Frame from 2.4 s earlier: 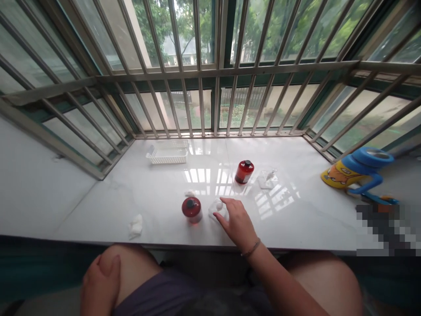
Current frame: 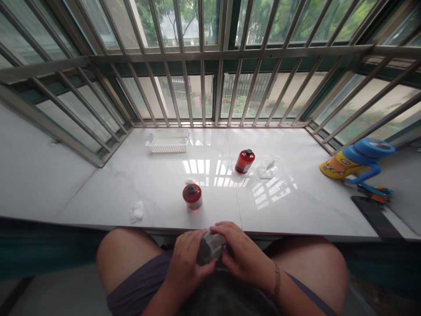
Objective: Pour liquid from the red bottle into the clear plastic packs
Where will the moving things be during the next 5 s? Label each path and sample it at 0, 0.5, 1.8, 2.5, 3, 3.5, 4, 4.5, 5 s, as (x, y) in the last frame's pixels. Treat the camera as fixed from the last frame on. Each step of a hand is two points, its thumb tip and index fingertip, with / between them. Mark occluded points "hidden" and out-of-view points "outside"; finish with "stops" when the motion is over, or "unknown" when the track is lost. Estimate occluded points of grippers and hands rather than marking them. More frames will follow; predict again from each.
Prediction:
clear square plastic bottle: (209, 248) (209, 243) (212, 247) (210, 244) (211, 241) (212, 241) (213, 240) (213, 238) (217, 234)
white pump dispenser top: (218, 240) (218, 237) (223, 239) (218, 236) (219, 233) (228, 233) (231, 230) (242, 227) (246, 225)
left hand: (208, 253)/(207, 233) (207, 251)/(205, 231) (210, 257)/(209, 231) (210, 258)/(207, 231) (211, 254)/(207, 229) (212, 252)/(208, 227) (213, 253)/(207, 228) (213, 251)/(206, 225) (218, 246)/(212, 221)
right hand: (224, 251)/(211, 230) (221, 246)/(219, 217) (222, 251)/(219, 216) (219, 243)/(223, 220) (221, 239)/(232, 213) (228, 240)/(236, 217) (230, 236)/(238, 215) (239, 232)/(251, 210) (244, 232)/(256, 212)

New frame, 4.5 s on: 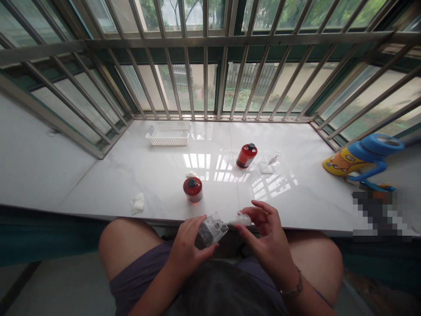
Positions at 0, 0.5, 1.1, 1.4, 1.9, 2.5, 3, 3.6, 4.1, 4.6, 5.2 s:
clear square plastic bottle: (212, 230) (217, 227) (216, 227) (217, 228) (218, 212) (220, 208) (224, 205) stops
white pump dispenser top: (242, 220) (246, 219) (250, 220) (248, 220) (257, 209) (229, 216) (155, 209) (145, 199) stops
left hand: (212, 242)/(206, 218) (218, 238)/(212, 214) (217, 239)/(212, 214) (218, 240)/(211, 215) (220, 223)/(210, 204) (218, 220)/(211, 203) (145, 248)/(140, 236) (132, 251)/(130, 239) (196, 202)/(184, 183) (192, 192)/(187, 176) (195, 193)/(188, 178)
right hand: (239, 226)/(252, 204) (244, 225)/(257, 206) (246, 225)/(263, 208) (242, 226)/(256, 208) (257, 211)/(269, 200) (228, 221)/(236, 208) (153, 213)/(154, 202) (151, 211)/(148, 208) (185, 186)/(189, 184) (185, 187)/(189, 182) (189, 192)/(189, 185)

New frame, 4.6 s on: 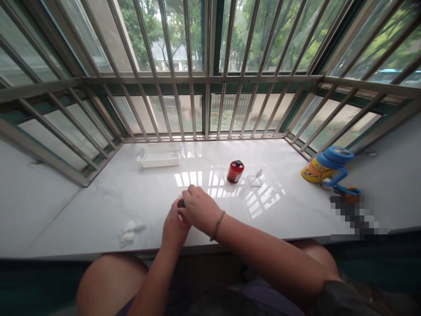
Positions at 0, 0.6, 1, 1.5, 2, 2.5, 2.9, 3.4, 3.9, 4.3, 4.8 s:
red bottle: (182, 211) (182, 213) (182, 216) (182, 215) (183, 215) (186, 209) (186, 209) (185, 209) (183, 212) (214, 250) (228, 258)
black bottle cap: (181, 204) hidden hidden hidden hidden (196, 198) (266, 204) (271, 209) stops
left hand: (186, 214)/(181, 197) (190, 214)/(182, 198) (189, 214)/(183, 198) (189, 214)/(182, 196) (190, 215)/(182, 201) (194, 213)/(181, 199) (194, 212)/(181, 199) (195, 213)/(180, 200) (196, 216)/(179, 202) (226, 263)/(209, 228) (244, 286)/(223, 237)
right hand: (180, 208)/(183, 203) (184, 213)/(183, 206) (184, 214)/(182, 205) (187, 216)/(181, 211) (188, 216)/(186, 215) (197, 203)/(192, 202) (263, 204)/(264, 204) (271, 211)/(272, 210) (255, 239)/(254, 234) (225, 266)/(230, 227) (225, 281)/(227, 238)

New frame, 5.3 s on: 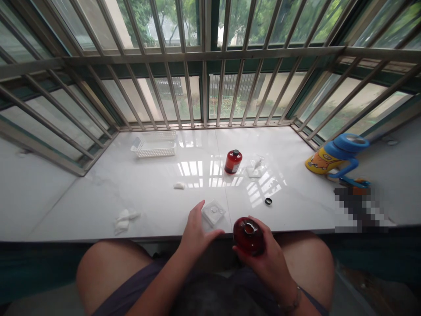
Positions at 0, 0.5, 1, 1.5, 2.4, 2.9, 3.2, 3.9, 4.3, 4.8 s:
clear square plastic bottle: (213, 214) (208, 225) (209, 237) (211, 238) (209, 233) stops
red bottle: (249, 237) (250, 230) (239, 228) (239, 225) (238, 221) (237, 219) stops
left hand: (218, 229)/(204, 203) (208, 237)/(208, 209) (209, 251)/(207, 220) (213, 253)/(209, 221) (212, 248)/(206, 218) stops
right hand: (237, 246)/(250, 219) (243, 237)/(251, 213) (243, 233)/(239, 212) (245, 228)/(238, 210) (245, 221)/(234, 208) stops

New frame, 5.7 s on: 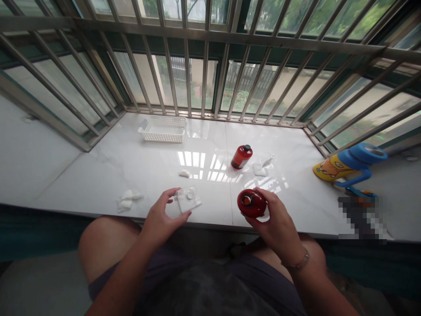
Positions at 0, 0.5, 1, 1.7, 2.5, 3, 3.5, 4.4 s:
clear square plastic bottle: (188, 199) (203, 203) (207, 205) (209, 206) (209, 206) stops
red bottle: (252, 203) (244, 199) (242, 199) (244, 196) stops
left hand: (188, 211)/(179, 191) (202, 216)/(200, 190) (209, 218)/(208, 191) (211, 219)/(208, 192) (212, 220)/(208, 193) (212, 221)/(208, 194) (211, 220)/(206, 195) (209, 221)/(205, 196)
right hand: (249, 210)/(256, 189) (248, 204)/(246, 185) (247, 201)/(241, 185) (247, 200)/(237, 184) stops

